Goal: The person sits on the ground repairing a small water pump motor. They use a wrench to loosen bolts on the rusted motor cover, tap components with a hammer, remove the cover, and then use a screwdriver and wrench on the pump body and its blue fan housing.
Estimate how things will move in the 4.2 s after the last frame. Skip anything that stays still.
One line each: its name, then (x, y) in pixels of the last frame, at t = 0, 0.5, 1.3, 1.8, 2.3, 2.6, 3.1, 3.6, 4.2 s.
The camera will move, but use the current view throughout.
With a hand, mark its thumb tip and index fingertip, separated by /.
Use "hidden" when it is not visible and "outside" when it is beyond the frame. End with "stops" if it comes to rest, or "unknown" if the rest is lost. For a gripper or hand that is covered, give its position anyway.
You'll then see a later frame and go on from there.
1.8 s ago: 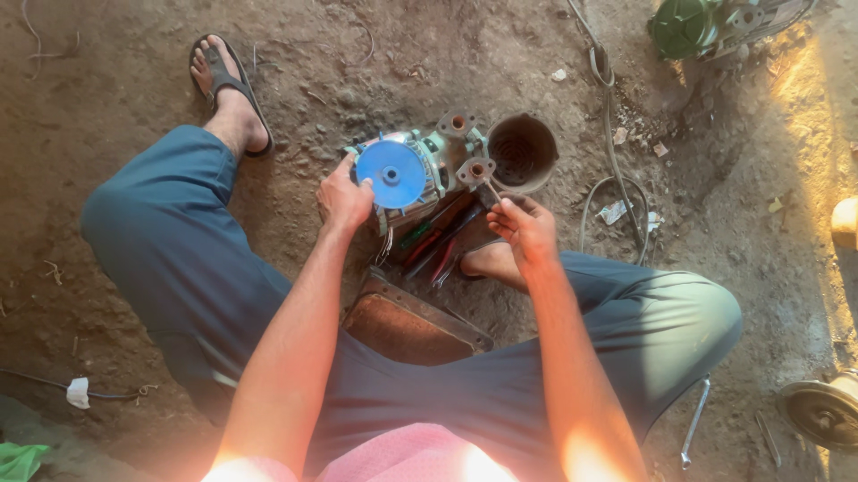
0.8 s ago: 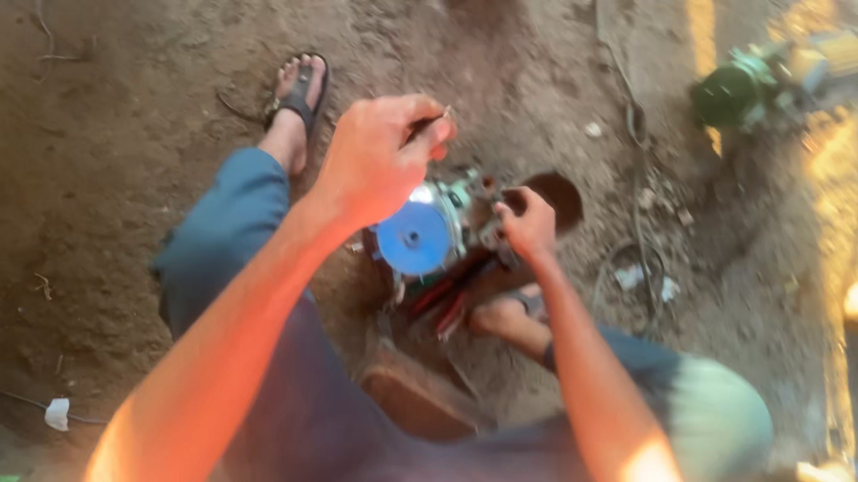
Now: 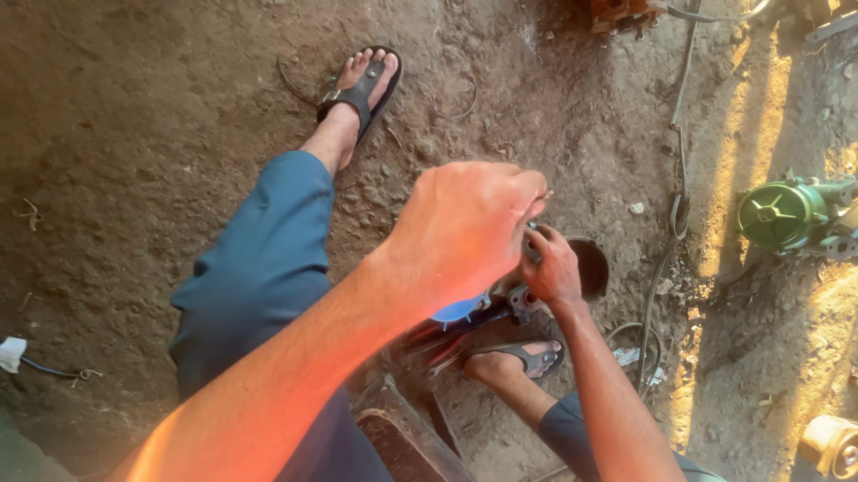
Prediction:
small metal wrench: (544, 195) (586, 210) (595, 202) (595, 208) (592, 208) (588, 203) (585, 201) (569, 192) hidden
left hand: (532, 212)/(530, 207) (559, 236)/(560, 220) (584, 223)/(573, 209) (573, 234)/(575, 219) (571, 231)/(567, 220) (580, 223)/(570, 211) (578, 220)/(563, 208) (564, 209)/(555, 195) (422, 80)/(424, 59)
right hand: (522, 252)/(525, 228) (537, 255)/(548, 238) (536, 258)/(547, 245) (537, 259)/(546, 247) (532, 258)/(540, 246) (532, 257)/(540, 246) (525, 256)/(532, 246) (524, 248)/(531, 237) outside

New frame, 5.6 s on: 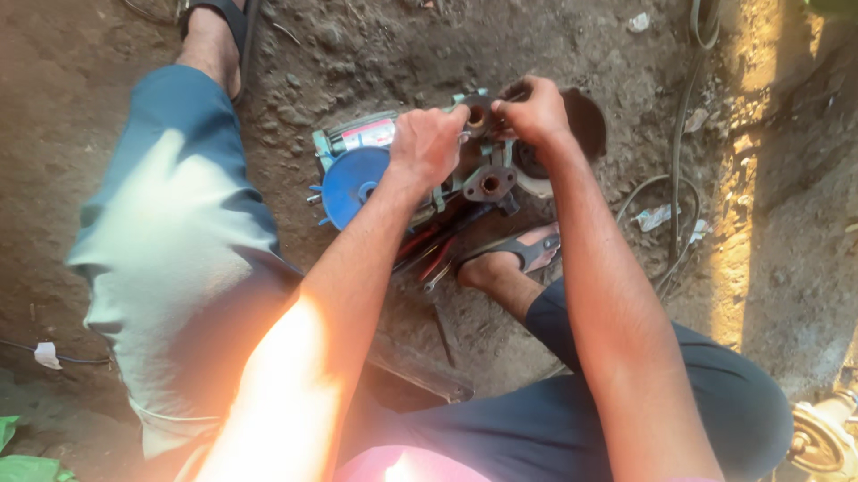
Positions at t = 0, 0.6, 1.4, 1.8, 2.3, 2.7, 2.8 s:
small metal wrench: (463, 135) (479, 149) (491, 141) (492, 142) hidden hidden hidden
left hand: (459, 132)/(460, 121) (485, 147)/(475, 123) (486, 139)/(490, 128) (495, 138)/(487, 126) (492, 139)/(489, 127) (490, 128)/(492, 133) (491, 127)/(492, 132)
right hand: (491, 101)/(497, 95) (495, 107)/(505, 103) (502, 106)/(513, 101) (506, 106)/(519, 105) (495, 201)/(483, 210) (413, 229)/(420, 208) (406, 227)/(416, 212)

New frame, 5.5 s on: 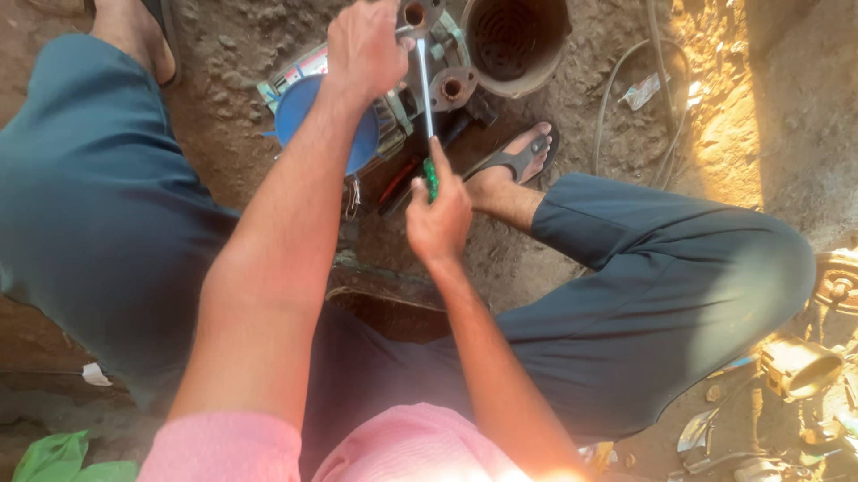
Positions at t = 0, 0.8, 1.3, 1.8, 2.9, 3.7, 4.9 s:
small metal wrench: (404, 31) (422, 75) hidden hidden (397, 26) hidden hidden
green-handled screwdriver: (428, 141) (412, 155) (399, 164) (398, 161) (434, 106) (416, 145) (412, 132)
left hand: (417, 32)/outside (420, 79)/(409, 82) (407, 87)/(408, 84) (411, 83)/(406, 81) (398, 24)/(388, 44) (366, 13)/(366, 18) unknown
right hand: (418, 183)/(438, 138) (397, 183)/(418, 134) (385, 179)/(406, 134) (380, 170)/(408, 135) (423, 126)/(436, 115) (410, 174)/(423, 159) (403, 153)/(414, 139)

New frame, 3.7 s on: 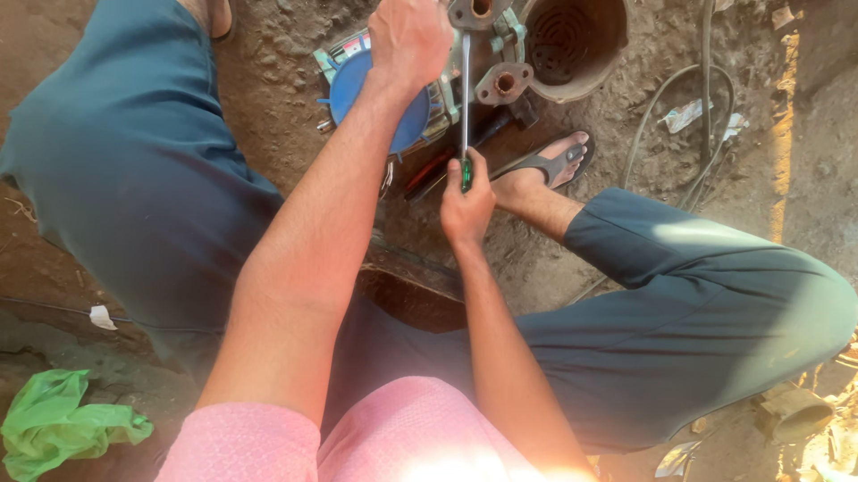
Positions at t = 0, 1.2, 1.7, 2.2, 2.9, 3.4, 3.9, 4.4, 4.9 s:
small metal wrench: hidden hidden hidden (463, 4) outside outside outside outside (483, 40)
green-handled screwdriver: (465, 134) (464, 120) (458, 90) (457, 105) (455, 108) (456, 106) (463, 90) (496, 96) (561, 112)
right hand: (455, 161)/(468, 149) (451, 140)/(463, 127) (445, 98)/(459, 88) (446, 129)/(455, 116) (440, 123)/(452, 111) (443, 129)/(456, 117) (451, 116)/(463, 103) (479, 123)/(485, 112) (536, 137)/(536, 129)

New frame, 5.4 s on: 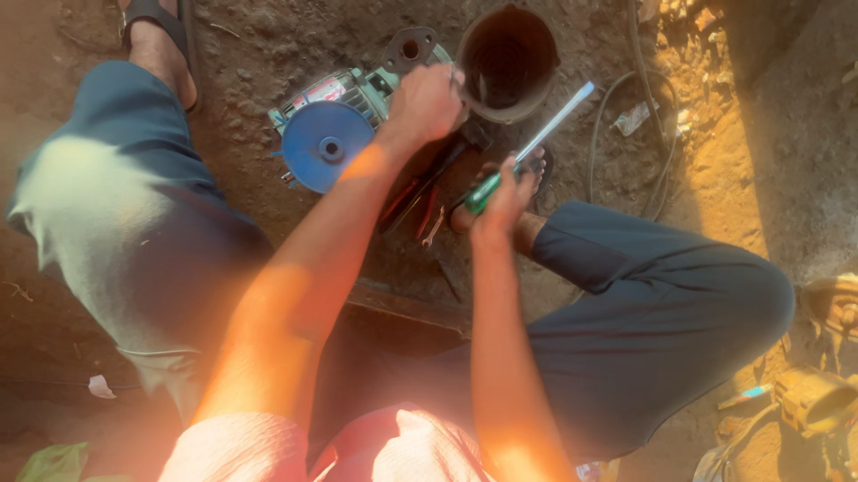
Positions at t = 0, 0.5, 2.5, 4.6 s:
small metal wrench: (456, 78) hidden hidden outside
green-handled screwdriver: (520, 158) (611, 61) hidden (368, 223)
hammer: (440, 165) (440, 165) hidden (472, 168)
left hand: (456, 74)/(461, 77) (323, 66)/(336, 64) outside outside
right hand: (510, 156)/(512, 153) (558, 61)/(641, 55) outside (461, 148)/(501, 154)

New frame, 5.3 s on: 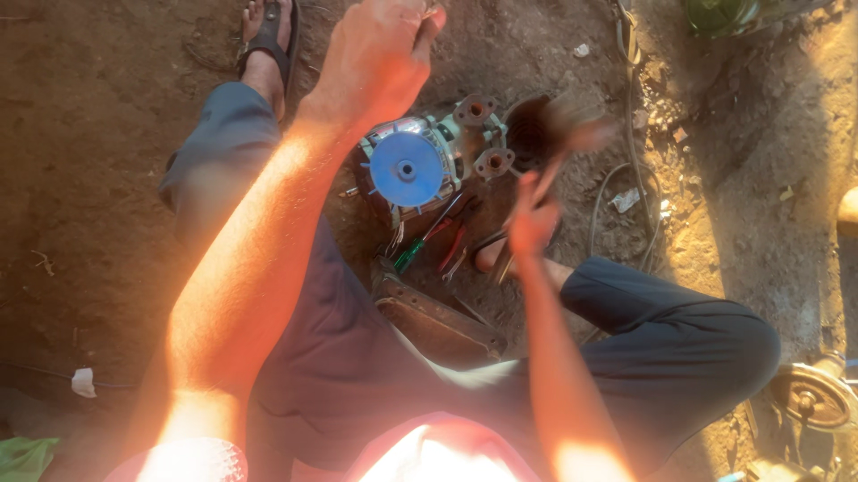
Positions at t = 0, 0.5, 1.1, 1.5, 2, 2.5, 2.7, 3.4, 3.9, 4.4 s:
small metal wrench: (426, 19) (415, 31) (403, 44) (394, 28) (395, 27) (410, 18) (404, 11) (396, 10) outside outside
hammer: (547, 181) (613, 149) (563, 179) (508, 204) (548, 182) (596, 146) (543, 179) (511, 192) (540, 106) (531, 122)
right hand: (536, 170)/(529, 197) (601, 163)/(571, 189) (558, 177)/(531, 203) (508, 200)/(502, 217) (543, 183)/(525, 197) (585, 165)/(557, 188) (531, 183)/(517, 203) (506, 185)/(495, 208) (530, 122)/(513, 144) (519, 133)/(503, 157)

